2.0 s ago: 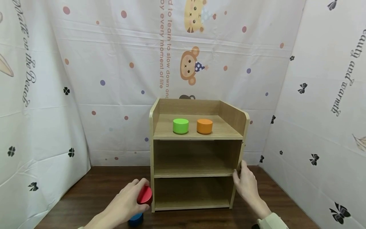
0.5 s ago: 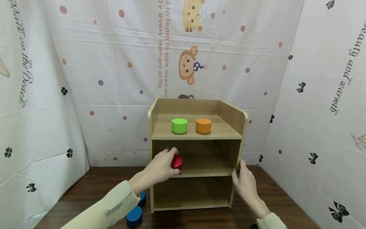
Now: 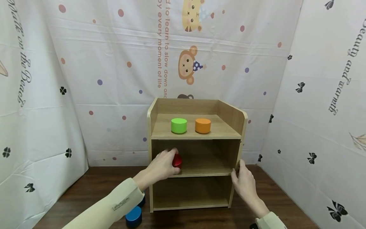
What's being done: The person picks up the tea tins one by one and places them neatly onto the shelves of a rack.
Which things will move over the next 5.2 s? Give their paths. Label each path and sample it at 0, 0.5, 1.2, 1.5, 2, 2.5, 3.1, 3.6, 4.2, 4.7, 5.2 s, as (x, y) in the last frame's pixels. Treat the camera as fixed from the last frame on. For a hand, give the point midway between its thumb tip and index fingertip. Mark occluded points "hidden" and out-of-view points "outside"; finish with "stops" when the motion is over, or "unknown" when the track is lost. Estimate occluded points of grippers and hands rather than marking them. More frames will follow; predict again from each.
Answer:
left hand: (179, 164) (181, 165) (182, 165) (181, 165) (181, 165) (180, 162) (169, 170) (152, 183) (140, 209) (139, 215) (138, 219)

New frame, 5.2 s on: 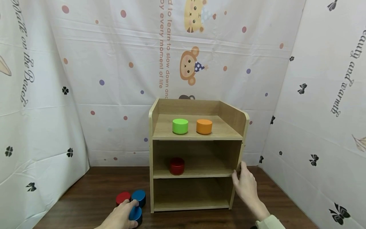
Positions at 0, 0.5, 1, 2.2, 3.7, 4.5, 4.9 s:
blue round tea tin: (135, 216) (135, 215) (137, 214) (157, 205) (187, 175) (198, 165) (202, 163)
left hand: (139, 220) (140, 220) (142, 218) (163, 210) (193, 178) (202, 165) (206, 164)

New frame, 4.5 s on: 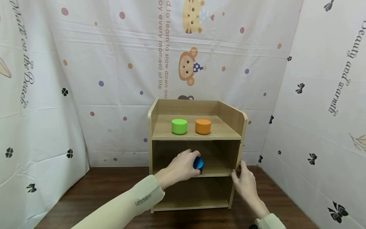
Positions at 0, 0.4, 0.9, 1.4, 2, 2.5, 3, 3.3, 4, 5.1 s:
left hand: (201, 165) (205, 164) (206, 164) (206, 166) (206, 164) (207, 162) (199, 165) (195, 172) (165, 176) (129, 193)

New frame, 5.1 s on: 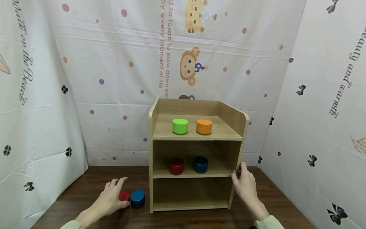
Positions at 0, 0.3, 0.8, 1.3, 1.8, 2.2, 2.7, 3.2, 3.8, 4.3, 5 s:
red round tea tin: (124, 200) (124, 200) (124, 200) (124, 200) (123, 200) (122, 198) (120, 198) (122, 201) (131, 205) (140, 207) (154, 208)
left hand: (128, 193) (127, 196) (128, 197) (128, 198) (127, 200) (124, 199) (123, 198) (126, 203) (135, 207) (144, 209) (160, 210)

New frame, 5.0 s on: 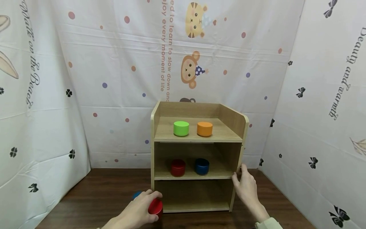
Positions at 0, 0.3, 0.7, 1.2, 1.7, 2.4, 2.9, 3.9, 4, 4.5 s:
red round tea tin: (156, 208) (161, 207) (168, 204) (174, 201) (177, 199) stops
left hand: (161, 211) (167, 210) (174, 207) (179, 203) (180, 199) (184, 198) (183, 199) (181, 198) (181, 199) (172, 202)

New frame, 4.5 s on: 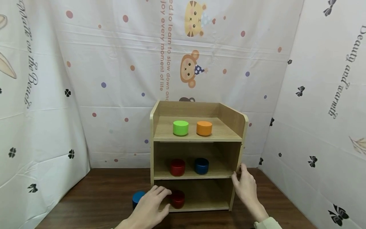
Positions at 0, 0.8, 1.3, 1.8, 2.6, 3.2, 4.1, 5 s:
blue round tea tin: (138, 199) (138, 199) (138, 199) (139, 199) (139, 200) (139, 206) (148, 214) (155, 217)
left hand: (172, 202) (140, 194) (143, 199) (143, 200) (142, 201) (144, 208) (152, 216) (160, 219)

